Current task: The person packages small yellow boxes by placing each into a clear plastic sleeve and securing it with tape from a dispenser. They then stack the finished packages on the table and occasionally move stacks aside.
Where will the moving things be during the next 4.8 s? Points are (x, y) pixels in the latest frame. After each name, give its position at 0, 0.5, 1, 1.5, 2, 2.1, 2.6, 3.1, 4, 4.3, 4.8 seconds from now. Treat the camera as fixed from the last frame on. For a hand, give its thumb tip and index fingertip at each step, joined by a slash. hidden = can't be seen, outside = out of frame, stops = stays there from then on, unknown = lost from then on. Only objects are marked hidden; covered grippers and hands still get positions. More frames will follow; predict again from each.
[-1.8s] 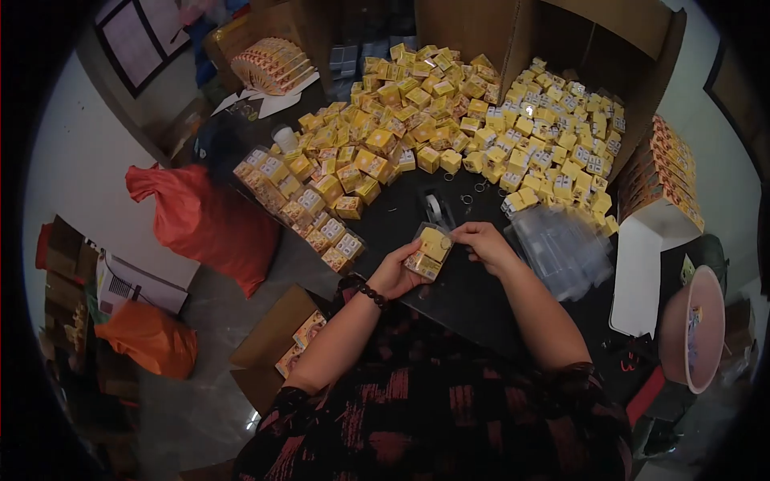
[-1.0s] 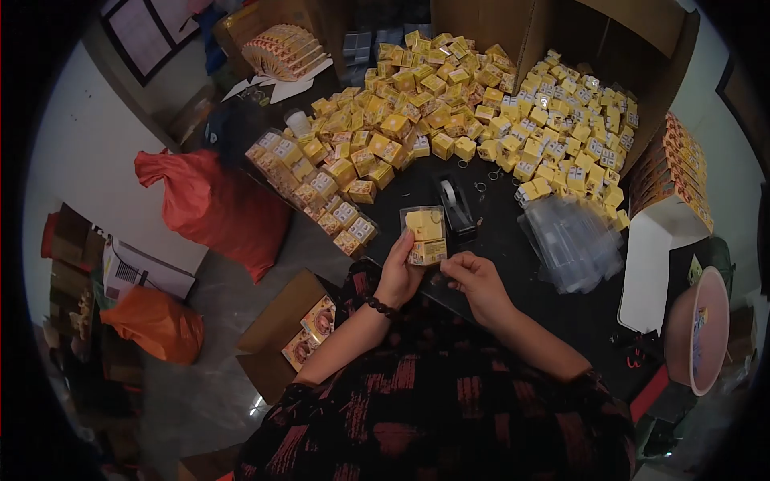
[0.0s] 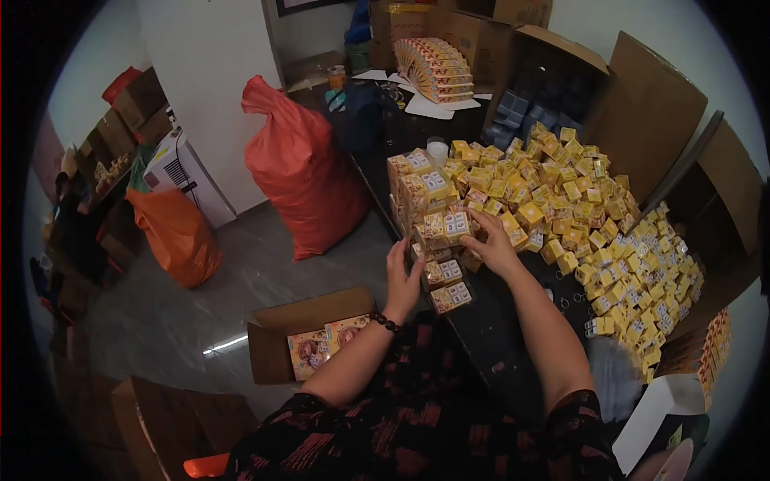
clear package of yellow boxes: (451, 297) (451, 297) (451, 297) (451, 300) (452, 299) (451, 299) (451, 299) (449, 295) (459, 292) (446, 244) (438, 248)
left hand: (421, 258)/(406, 240) (428, 261)/(408, 245) (427, 259)/(409, 248) (429, 254)/(408, 244) (441, 252)/(389, 229) (444, 252)/(391, 231) (448, 247)/(396, 228) (449, 256)/(396, 230) (439, 257)/(395, 230) (428, 267)/(405, 238) (443, 270)/(405, 239)
right hand: (461, 241)/(467, 207) (453, 244)/(456, 210) (452, 265)/(461, 249) (447, 310)/(453, 287) (446, 338)/(456, 312) (438, 335)/(447, 310) (428, 330)/(438, 304) (430, 323)/(442, 298) (448, 310)/(471, 288) (436, 266)/(459, 244) (435, 256)/(456, 239)

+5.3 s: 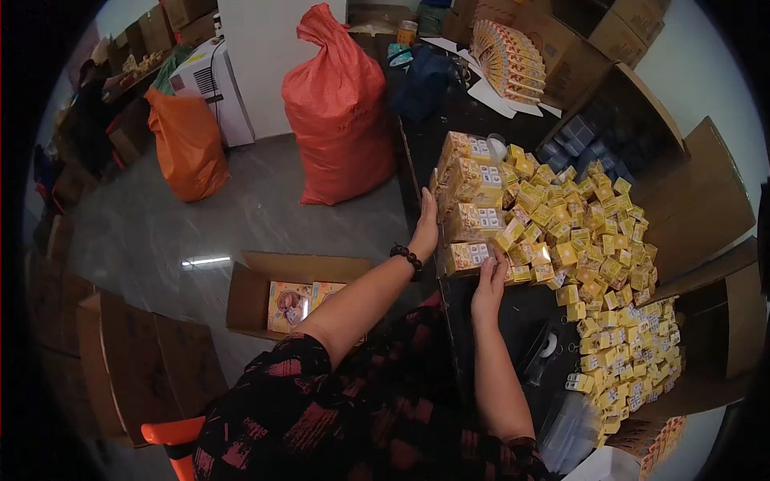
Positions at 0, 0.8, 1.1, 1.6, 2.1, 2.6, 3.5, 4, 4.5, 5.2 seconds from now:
clear plastic sleeve: hidden hidden (577, 431) (540, 428) (496, 415) (463, 434) (491, 369) (504, 339) (514, 370) (499, 378)
small yellow box: hidden hidden hidden hidden hidden hidden (581, 253) (502, 396) (533, 414) (524, 385)
left hand: (427, 195)/(429, 188) (427, 339)/(421, 310) (427, 349)/(426, 317) (514, 436)/(539, 411) (478, 440)/(479, 429) (443, 442)/(449, 445) (457, 399)/(477, 360) (481, 407)/(494, 338) (477, 432)/(504, 372) (478, 400)/(500, 373)
right hand: (487, 258)/(492, 246) (602, 429)/(610, 433) (587, 440)/(583, 446) (552, 448)/(561, 440) (496, 441)/(496, 420) (596, 406)/(612, 400) (570, 270)/(580, 245) (502, 410)/(512, 381) (526, 424)/(549, 395) (526, 394)/(539, 372)

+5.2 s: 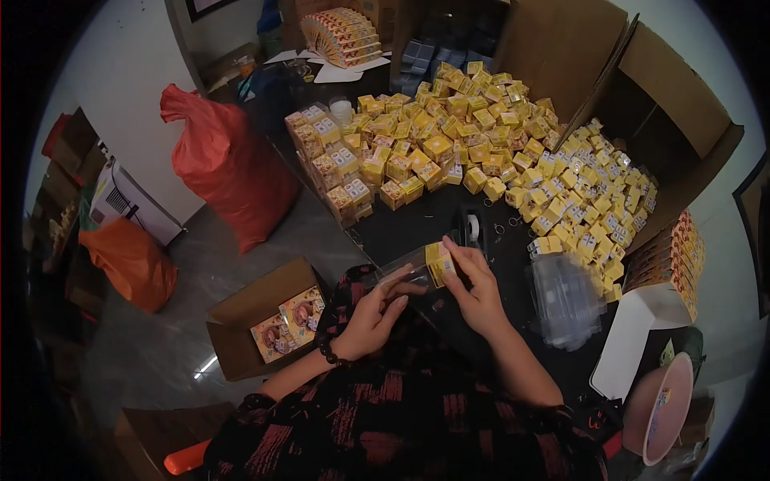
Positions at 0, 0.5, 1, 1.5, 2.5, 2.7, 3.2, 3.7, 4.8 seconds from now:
clear plastic sleeve: (409, 269) (468, 272) (491, 306) (507, 310) (518, 284) (532, 282) (551, 266) (520, 263) (405, 308)
small yellow box: (439, 263) (470, 267) (479, 310) (499, 314) (509, 288) hidden hidden hidden (403, 325)
yellow keychain cube with white buttons: hidden hidden hidden hidden (595, 287) (552, 288) (543, 270) (517, 266) (408, 299)
left hand: (404, 300)/(409, 265) (402, 329)/(420, 300) (472, 315)/(483, 280) (487, 314)/(505, 288) (511, 311)/(523, 273) (538, 307)/(536, 257) (549, 306)/(553, 261) (499, 303)/(512, 260) (421, 324)/(428, 293)
right hand: (448, 271)/(447, 244) (471, 278)/(487, 260) (496, 309)/(496, 304) (513, 308)/(507, 301) (585, 302)/(598, 274) (545, 309)/(563, 281) (544, 296)/(551, 282) (523, 288)/(527, 272) (428, 296)/(422, 288)

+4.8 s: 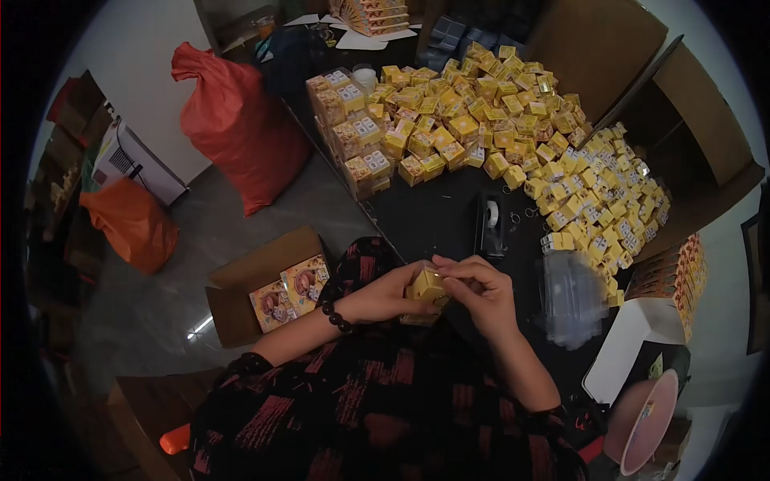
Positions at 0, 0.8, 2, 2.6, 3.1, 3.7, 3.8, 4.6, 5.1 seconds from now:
clear plastic sleeve: (425, 295) (457, 273) (457, 268) (456, 255) (446, 254) (371, 131) (357, 118) stops
small yellow box: (420, 311) (457, 281) (460, 278) (466, 271) (447, 270) (357, 139) (344, 122) stops
yellow keychain cube with white buttons: (428, 285) (471, 266) (473, 262) (467, 247) (456, 243) (378, 128) (367, 113) stops
left hand: (436, 311)/(445, 278) (479, 250)/(489, 249) (475, 245)/(488, 246) (463, 229)/(483, 241) (442, 227)/(457, 225) (393, 135)/(386, 103) (384, 222)/(460, 153) (455, 434)/(511, 363) (468, 432)/(508, 383)
right hand: (448, 284)/(444, 275) (500, 250)/(497, 249) (496, 264)/(496, 267) (493, 279)/(486, 281) (465, 299)/(473, 298) (602, 287)/(610, 292) (597, 291)/(603, 294) (604, 283)/(606, 286) (592, 275)/(595, 276)

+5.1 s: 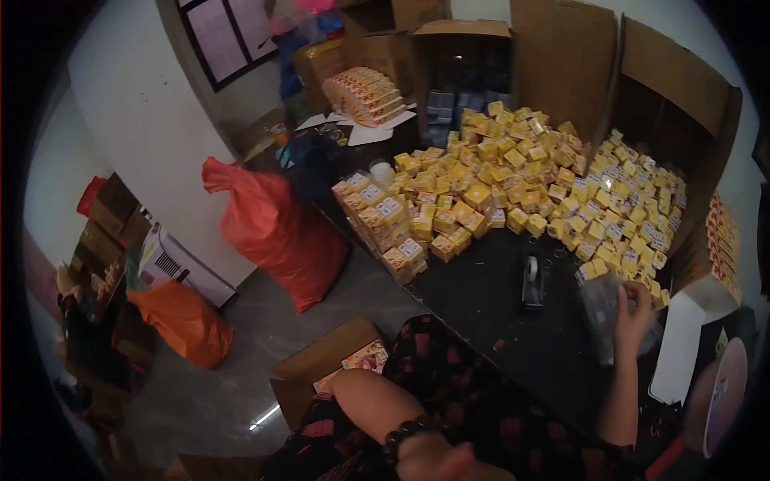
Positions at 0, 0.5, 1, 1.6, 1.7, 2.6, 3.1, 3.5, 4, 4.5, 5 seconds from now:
clear plastic sleeve: (604, 307) (484, 333) (476, 360) (482, 378) (470, 369) (481, 317) (484, 309) (479, 309) (474, 345) (486, 346) (515, 333)
small yellow box: (458, 239) (458, 239) (458, 239) (460, 241) (465, 245) (519, 286) (482, 314) (479, 329) (474, 347) (485, 348) (518, 329)
left hand: (519, 456)/(550, 408) (477, 340)/(463, 307) (463, 372)/(460, 369) (453, 387)/(459, 387) (444, 373)/(452, 369) (458, 344)/(458, 315) (462, 342)/(464, 316) (460, 350)/(457, 323) (467, 354)/(456, 316) (482, 356)/(487, 329) (515, 333)/(524, 317)
right hand: (623, 290)/(627, 289) (509, 334)/(512, 329) (481, 371)/(467, 362) (455, 256)/(460, 234) (460, 254)/(469, 235) (514, 310)/(529, 268) (487, 330)/(495, 299) (486, 344)/(494, 307) (490, 342)/(490, 320) (498, 338)/(490, 332) (542, 300)/(539, 301)

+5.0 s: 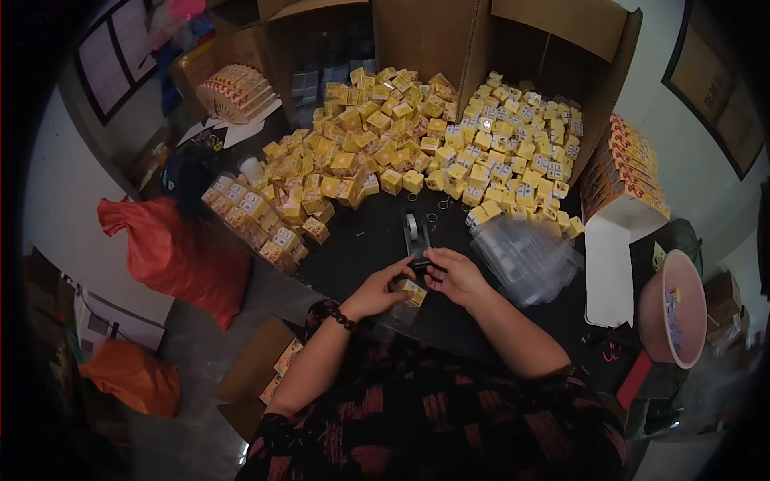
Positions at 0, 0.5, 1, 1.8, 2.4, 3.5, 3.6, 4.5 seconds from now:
clear plastic sleeve: (409, 297) (410, 287) (383, 312) (349, 338) (345, 350) (397, 325) (394, 323) (395, 353)
small yellow box: (411, 292) (409, 295) (389, 315) (335, 346) (344, 353) hidden hidden (403, 382)
yellow keychain cube with white buttons: hidden hidden hidden hidden (474, 176) (396, 324) (394, 323) (393, 343)
left hand: (409, 297)/(414, 278) (408, 304)/(414, 284) (384, 323)/(373, 301) (326, 346)/(352, 337) (331, 356)/(347, 330) (406, 342)/(383, 310) (404, 337)/(380, 304) (374, 335)/(400, 320)
right hand: (428, 256)/(425, 259) (430, 288)/(426, 292) (398, 418)/(377, 400) (410, 316)/(392, 304) (470, 181)/(476, 165) (408, 319)/(418, 292) (410, 321)/(415, 295) (400, 348)/(394, 329)

